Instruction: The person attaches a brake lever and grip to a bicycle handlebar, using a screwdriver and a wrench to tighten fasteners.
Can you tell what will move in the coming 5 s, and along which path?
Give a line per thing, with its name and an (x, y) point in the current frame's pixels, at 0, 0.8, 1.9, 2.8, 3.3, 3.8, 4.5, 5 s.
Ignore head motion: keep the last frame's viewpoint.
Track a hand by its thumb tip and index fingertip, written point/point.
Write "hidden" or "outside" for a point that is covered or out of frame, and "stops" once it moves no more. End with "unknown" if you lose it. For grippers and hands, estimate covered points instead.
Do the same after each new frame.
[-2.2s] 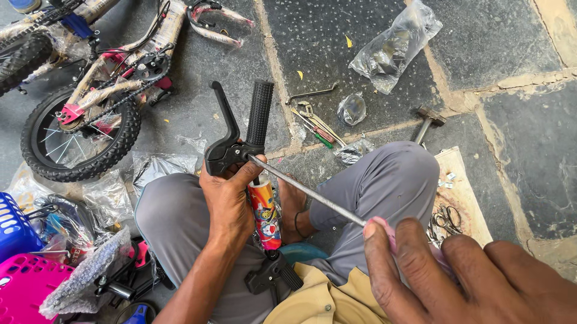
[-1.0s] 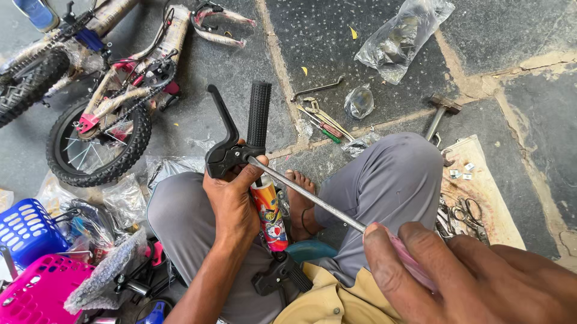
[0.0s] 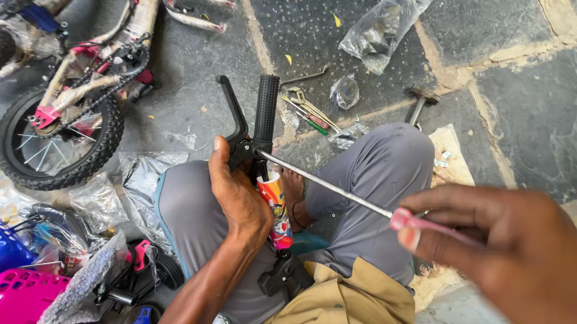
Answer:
black bicycle handlebar with brake levers and colorful pad: (271, 202) (223, 118) (247, 136) (263, 152) (267, 151) stops
pink-handled screwdriver: (383, 213) (320, 136) (320, 130) stops
left hand: (215, 143)/(245, 138) (237, 46)/(236, 75) (190, 143)/(201, 141) (216, 149)/(225, 145) (221, 162)/(229, 159) stops
right hand: (410, 241)/(403, 211) (322, 134)/(328, 111) (283, 177)/(299, 189) (271, 141)/(270, 143) (269, 143)/(268, 146) (275, 144)/(276, 150) (277, 149)/(273, 141) (275, 150)/(270, 146)

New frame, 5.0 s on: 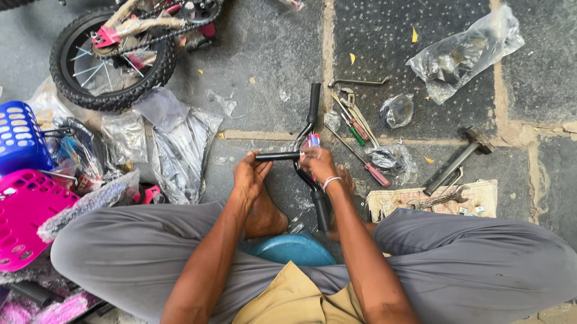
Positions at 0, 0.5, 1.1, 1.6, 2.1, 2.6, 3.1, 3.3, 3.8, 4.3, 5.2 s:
black bicycle handlebar with brake levers and colorful pad: (299, 157) (299, 157) (298, 158) (298, 156) (299, 155) (301, 158) (294, 156) (290, 158) (295, 160) (293, 149) (284, 131)
long silver stem bolt: hidden hidden hidden hidden hidden hidden (273, 152) (251, 146) (240, 146) stops
left hand: (251, 151)/(259, 151) (251, 151)/(259, 152) (250, 153)/(259, 153) (250, 153)/(258, 153) (249, 153)/(258, 154) (249, 154)/(258, 155) (268, 140)/(275, 143) (258, 134)/(265, 139) (234, 146)/(239, 147) (268, 156)/(268, 147) (267, 96)/(272, 107)
right hand: (305, 156)/(302, 151) (307, 152)/(305, 155) (306, 157)/(304, 152) (305, 153)/(306, 155) (306, 155)/(304, 155) (304, 158)/(302, 153) (324, 141)/(319, 138) (296, 153)/(297, 141) (365, 176)/(365, 171) (358, 166)/(359, 159) (300, 181)/(299, 166)

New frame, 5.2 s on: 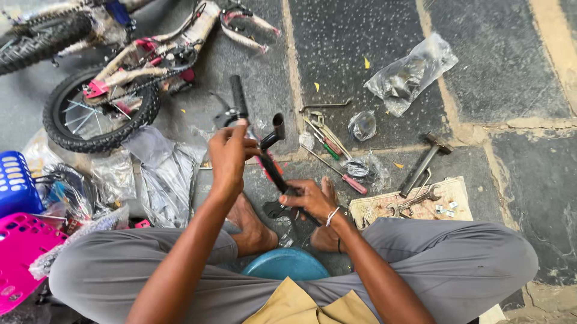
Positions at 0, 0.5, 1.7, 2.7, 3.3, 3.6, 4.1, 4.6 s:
black bicycle handlebar with brake levers and colorful pad: (261, 155) (227, 121) (174, 76) (110, 108) (188, 148) (208, 160) (207, 166) (208, 167)
hammer with metal pipe handle: (420, 167) (420, 167) (439, 146) (291, 177) (289, 169) stops
left hand: (243, 125)/(249, 134) (220, 84)/(237, 92) (139, 35)/(177, 44) (75, 58)/(114, 65) (199, 125)/(215, 129) (222, 142)/(230, 149) (223, 147)/(226, 158) (216, 150)/(219, 154)
right hand: (280, 200)/(279, 188) (300, 184)/(299, 152) (466, 143)/(472, 142) (304, 171)/(300, 165) (291, 167)/(293, 159) (290, 170)/(291, 143) (490, 227)/(485, 221) (399, 253)/(402, 249)

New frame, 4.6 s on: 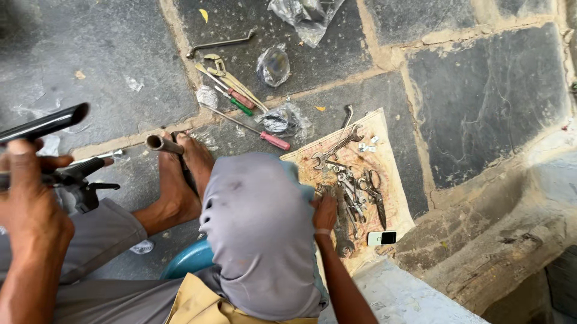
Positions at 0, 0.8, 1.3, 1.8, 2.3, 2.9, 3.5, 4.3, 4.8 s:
black bicycle handlebar with brake levers and colorful pad: (18, 178) (59, 158) (36, 152) (1, 164) outside outside (44, 171) (49, 176) (78, 177)
hammer with metal pipe handle: (170, 146) (170, 146) (170, 146) (156, 150) (157, 152) (157, 153) (160, 148) (154, 158) (154, 158)
large open-end steel wrench: (322, 193) (456, 117) (245, 134) (172, 95) (160, 98) (154, 112) (163, 105) (190, 129) (206, 150)
left hand: (21, 152)/(39, 152) (84, 135)/(81, 130) (56, 124)/(76, 140) (7, 131)/(42, 150) (2, 134)/(39, 160) (2, 134)/(38, 156) (62, 144)/(79, 159) (65, 146)/(83, 152) (106, 157)/(109, 160)
right hand: (318, 201)/(320, 197) (433, 130)/(430, 138) (227, 167)/(228, 162) (144, 137)/(175, 128) (150, 135)/(188, 136) (157, 152)/(173, 133) (164, 145)/(177, 129) (181, 153)/(190, 130) (211, 190)/(215, 151)

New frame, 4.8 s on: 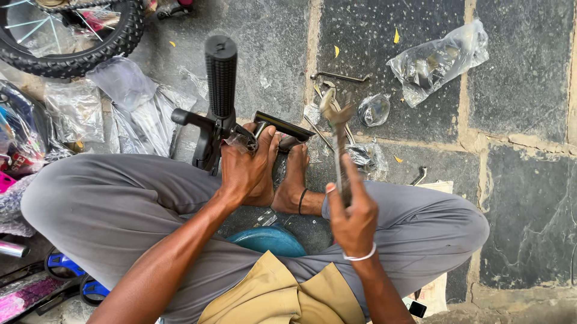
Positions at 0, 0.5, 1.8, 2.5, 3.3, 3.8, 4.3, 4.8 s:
black bicycle handlebar with brake levers and colorful pad: (242, 137) (235, 137) (232, 126) (234, 124) (240, 112) (239, 105) stops
large open-end steel wrench: (341, 153) (353, 156) (329, 164) (385, 163) (319, 166) (342, 147) (328, 165) (343, 151)
left hand: (271, 131)/(263, 133) (263, 131)/(256, 129) (264, 121)/(251, 114) (264, 122)/(255, 123) (270, 119)/(252, 137) (270, 116)/(250, 125) (268, 116)/(255, 122) (269, 114)/(256, 121)
right hand: (331, 186)/(347, 156) (345, 196)/(361, 168) (337, 191)/(345, 164) (355, 197)/(375, 177) (328, 195)/(326, 160) (336, 197)/(347, 164) (334, 194)/(341, 161) (331, 184)/(344, 152)

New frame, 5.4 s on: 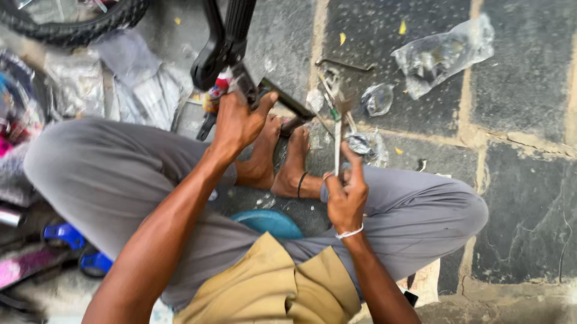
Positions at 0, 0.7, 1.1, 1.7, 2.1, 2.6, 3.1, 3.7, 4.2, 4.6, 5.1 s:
black bicycle handlebar with brake levers and colorful pad: (242, 86) (204, 72) (219, 75) (239, 85) (240, 86) (237, 85) (238, 82) (242, 75) (244, 78) (240, 79) (237, 90)
large open-end steel wrench: (339, 144) (352, 146) (338, 147) (326, 146) (332, 147) (352, 132) (319, 141) (334, 138) (333, 139) (329, 140) (335, 145)
left hand: (273, 94)/(258, 105) (241, 70)/(235, 91) (256, 74)/(253, 89) (272, 94)/(258, 104) (274, 95)/(265, 97) (269, 91)/(254, 102) (272, 93)/(259, 99) (271, 89)/(256, 101) (272, 94)/(251, 108) (270, 95)/(258, 105) (270, 97)/(258, 108)
right hand: (329, 173)/(343, 143) (338, 180)/(353, 155) (328, 187)/(342, 161) (323, 176)/(332, 144) (334, 177)/(344, 145) (340, 170)/(356, 140) (320, 175)/(327, 145) (334, 169)/(345, 144) (326, 176)/(339, 147) (326, 178)/(337, 150) (326, 182)/(339, 152)

